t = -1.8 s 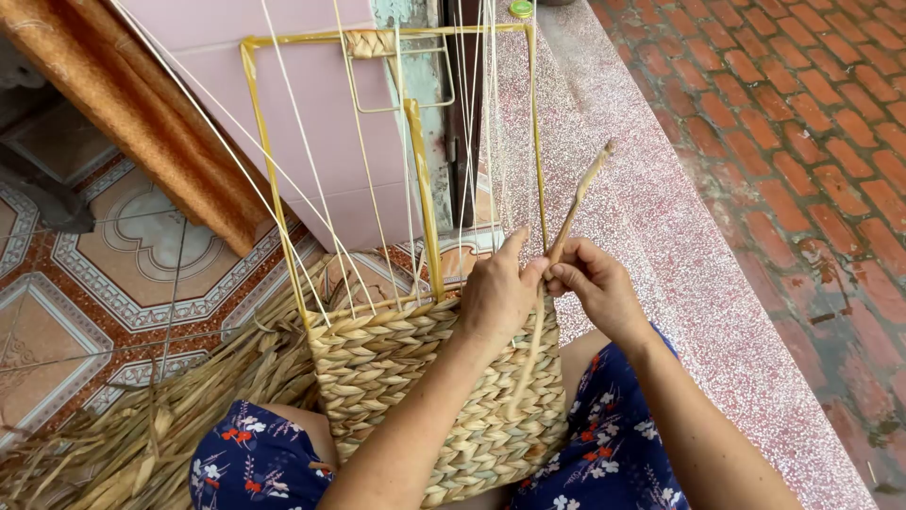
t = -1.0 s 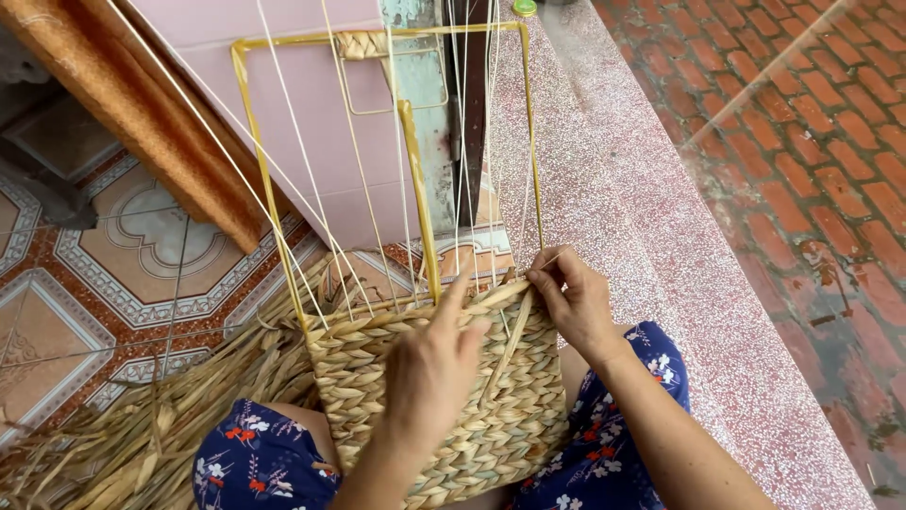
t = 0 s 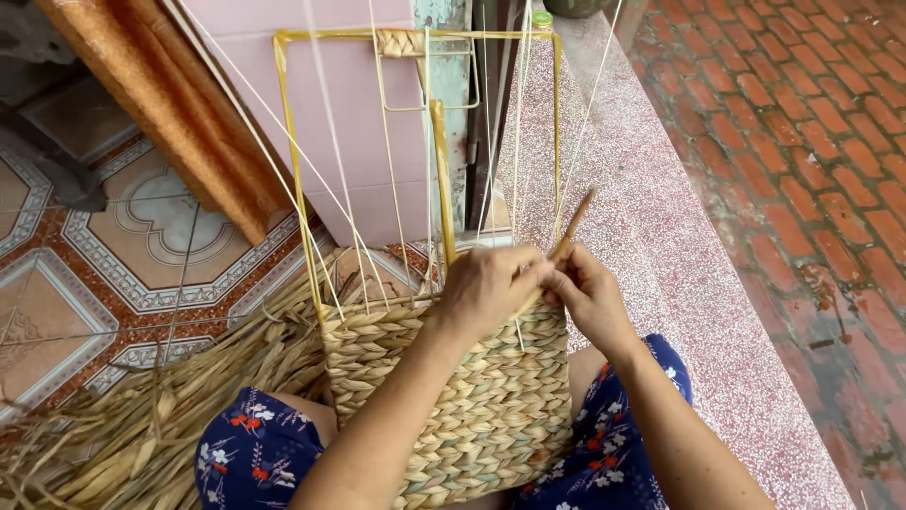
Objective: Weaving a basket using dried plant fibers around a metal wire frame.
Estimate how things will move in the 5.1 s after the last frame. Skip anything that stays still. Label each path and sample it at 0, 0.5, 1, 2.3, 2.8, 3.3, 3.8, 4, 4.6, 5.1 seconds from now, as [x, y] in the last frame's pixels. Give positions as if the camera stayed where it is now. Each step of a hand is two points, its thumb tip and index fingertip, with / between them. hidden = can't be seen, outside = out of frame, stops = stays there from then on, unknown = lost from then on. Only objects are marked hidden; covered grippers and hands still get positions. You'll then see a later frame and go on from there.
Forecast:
short dried fiber strand: [562, 248] [517, 308] [510, 333] [513, 329] [538, 320] [522, 303] [506, 285] [511, 242] [503, 306] hidden
long tan fiber strand: hidden hidden hidden [238, 324] [394, 352] [350, 401] [326, 410] [333, 405] [341, 427] [309, 456]
left hand: [547, 270]/[540, 273] [490, 302]/[473, 315] [249, 283]/[251, 278] [460, 303]/[449, 274] [542, 286]/[540, 280] [539, 294]/[525, 295] [506, 298]/[494, 279] [526, 284]/[511, 284] [494, 285]/[488, 257] [482, 301]/[485, 291]
right hand: [547, 271]/[547, 272] [528, 274]/[535, 275] [540, 275]/[547, 276] [542, 272]/[547, 274] [567, 298]/[570, 294] [546, 270]/[552, 266] [524, 284]/[526, 283] [531, 273]/[536, 266] [519, 282]/[513, 277] [514, 274]/[526, 274]

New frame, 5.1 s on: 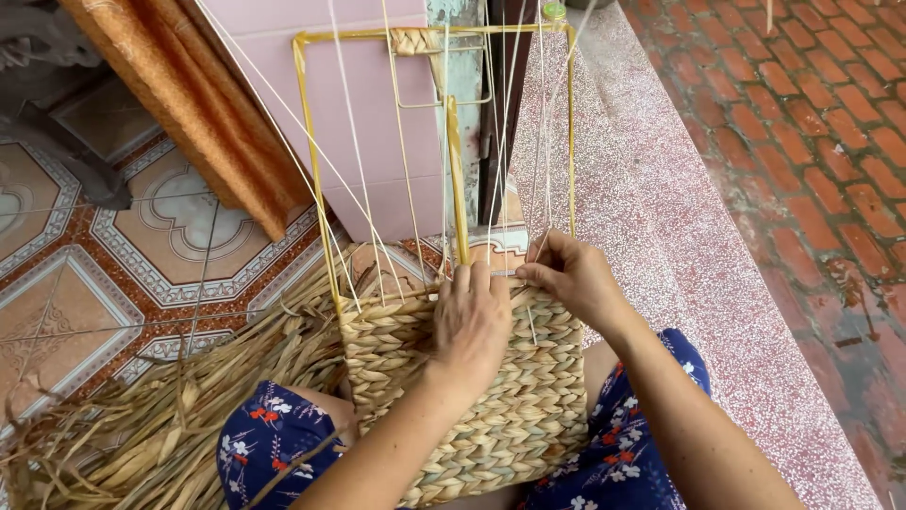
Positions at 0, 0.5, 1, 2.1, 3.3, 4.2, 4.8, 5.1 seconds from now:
long tan fiber strand: [319, 449] [300, 421] [388, 344] [501, 311] [462, 383] [454, 401] stops
left hand: [489, 297]/[493, 287] [484, 283]/[489, 269] [505, 273]/[497, 264] [526, 334]/[493, 257] [492, 277]/[494, 263] [447, 311]/[449, 310] [344, 332]/[353, 320] [317, 285]/[322, 283]
right hand: [522, 270]/[533, 270] [510, 295]/[510, 284] [515, 273]/[517, 270] [509, 274]/[515, 271] [503, 279]/[506, 277] [497, 278]/[502, 274] stops

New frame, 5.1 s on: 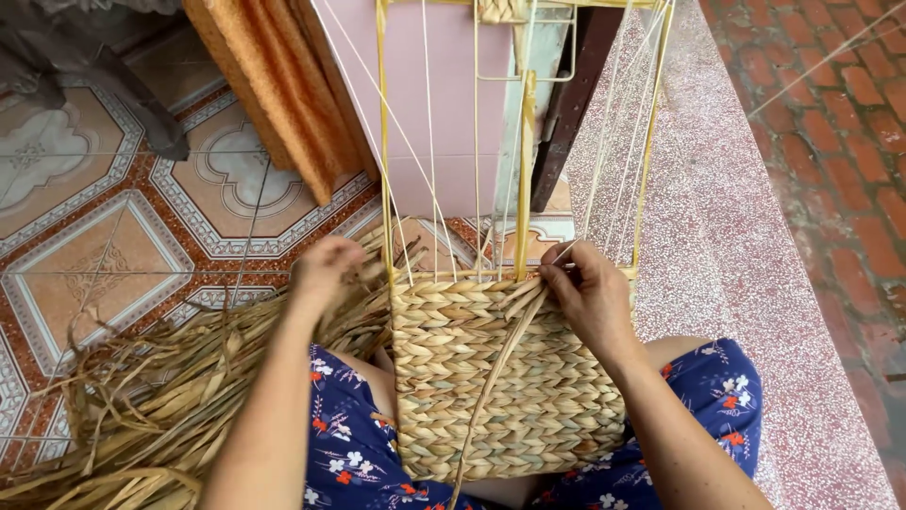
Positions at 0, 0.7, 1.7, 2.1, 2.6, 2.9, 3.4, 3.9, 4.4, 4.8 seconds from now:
yellowish dried fiber strand: hidden [219, 160] [122, 338] [183, 328] hidden hidden hidden hidden hidden hidden
olive-tan dried fiber strand: hidden hidden hidden hidden hidden hidden hidden [309, 264] [412, 332] [405, 330]
left hand: [356, 252]/[361, 251] [117, 111]/[146, 122] outside [277, 260]/[277, 235] [384, 294]/[380, 288] [323, 260]/[320, 265] [389, 306]/[388, 303] [256, 197]/[267, 188] [542, 280]/[542, 272] [547, 286]/[536, 277]
right hand: [543, 268]/[549, 264] [547, 264]/[553, 262] [545, 265]/[550, 263] [546, 260]/[551, 258] [546, 260]/[550, 258] [547, 259]/[552, 258] [546, 257]/[552, 257] [545, 261]/[551, 259] [559, 270]/[564, 272] [564, 301]/[572, 297]

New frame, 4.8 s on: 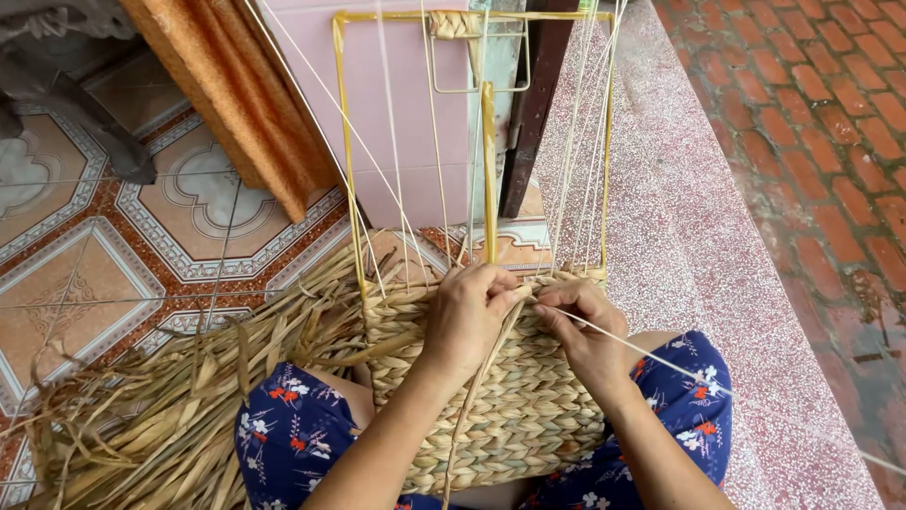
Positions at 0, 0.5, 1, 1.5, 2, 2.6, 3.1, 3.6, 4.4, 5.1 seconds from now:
long tan fiber strand: [471, 390] [480, 394] [486, 282] [349, 265] [499, 328] [540, 377] [472, 372] [511, 307] [509, 315] [517, 306]
olive-tan dried fiber strand: [382, 348] [385, 347] [361, 349] hidden hidden [382, 381] [383, 383] [385, 385] [383, 379] [395, 374]
left hand: [520, 296]/[510, 288] [521, 314]/[502, 282] [481, 288]/[473, 274] [502, 312]/[488, 302] [496, 291]/[489, 269] [510, 296]/[500, 288] [512, 298]/[505, 288] [510, 300]/[503, 291] [481, 305]/[487, 299] [498, 292]/[489, 301]
right hand: [538, 309]/[545, 305] [523, 262]/[531, 257] [504, 290]/[507, 279] [507, 277]/[510, 266] [534, 308]/[512, 285] [512, 242]/[514, 253] [513, 279]/[499, 279] [521, 281]/[514, 281] [501, 280]/[486, 279] [493, 285]/[488, 283]

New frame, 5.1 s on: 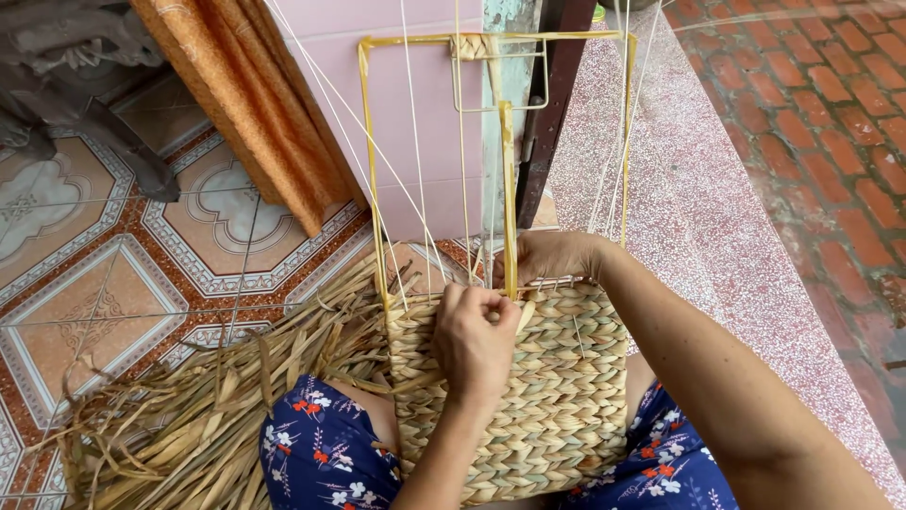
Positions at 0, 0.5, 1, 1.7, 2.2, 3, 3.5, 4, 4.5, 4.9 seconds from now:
partly woven basket on wire frame: [510, 346] [505, 338] [491, 315] [489, 343] [497, 341] [496, 336] [505, 337] [498, 340] stops
long tan fiber strand: [525, 315] [503, 322] [503, 322] [488, 326] hidden hidden hidden hidden hidden hidden
olive-tan dried fiber strand: [403, 385] [465, 285] [422, 297] [423, 306] [362, 329] [406, 254] [436, 205] [330, 311] [428, 293] [406, 253]
left hand: [506, 302]/[496, 310] [443, 283]/[457, 298] [385, 295]/[397, 292] [370, 297]/[349, 289] [476, 300]/[477, 278] [474, 294]/[463, 280] [465, 235]/[478, 248] [438, 312]/[426, 302] [433, 303]/[433, 299] [456, 278]/[452, 260]
right hand: [500, 294]/[495, 292] [589, 416]/[577, 418] unknown

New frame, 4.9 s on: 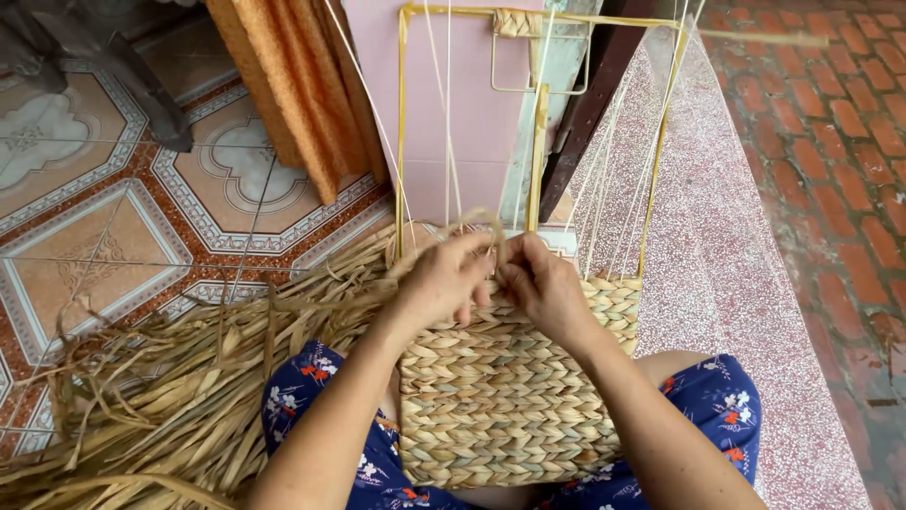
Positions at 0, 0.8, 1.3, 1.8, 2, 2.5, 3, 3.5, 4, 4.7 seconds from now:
olive-tan dried fiber strand: [439, 234] [433, 306] [389, 347] [386, 349] [383, 349] [387, 350] [390, 348] [476, 303] [485, 299] [431, 265]
brown dried fiber strand: hidden hidden hidden hidden [253, 254] [267, 189] [115, 111] [341, 349] [342, 348] [336, 354]
left hand: [486, 265]/[482, 246] [415, 276]/[405, 279] [349, 262]/[332, 261] [302, 296]/[281, 283] [270, 288]/[270, 284] [284, 198]/[289, 180] [173, 118]/[174, 84] [475, 290]/[474, 277] [490, 287]/[481, 278] [455, 299]/[455, 271]
right hand: [502, 265]/[509, 262] [491, 268]/[503, 264] [491, 272]/[504, 273] [489, 272]/[502, 275] [488, 272]/[501, 272] [489, 273]/[503, 275] [492, 272]/[507, 275] [502, 280]/[505, 277] [514, 295]/[522, 293] [495, 256]/[504, 248]

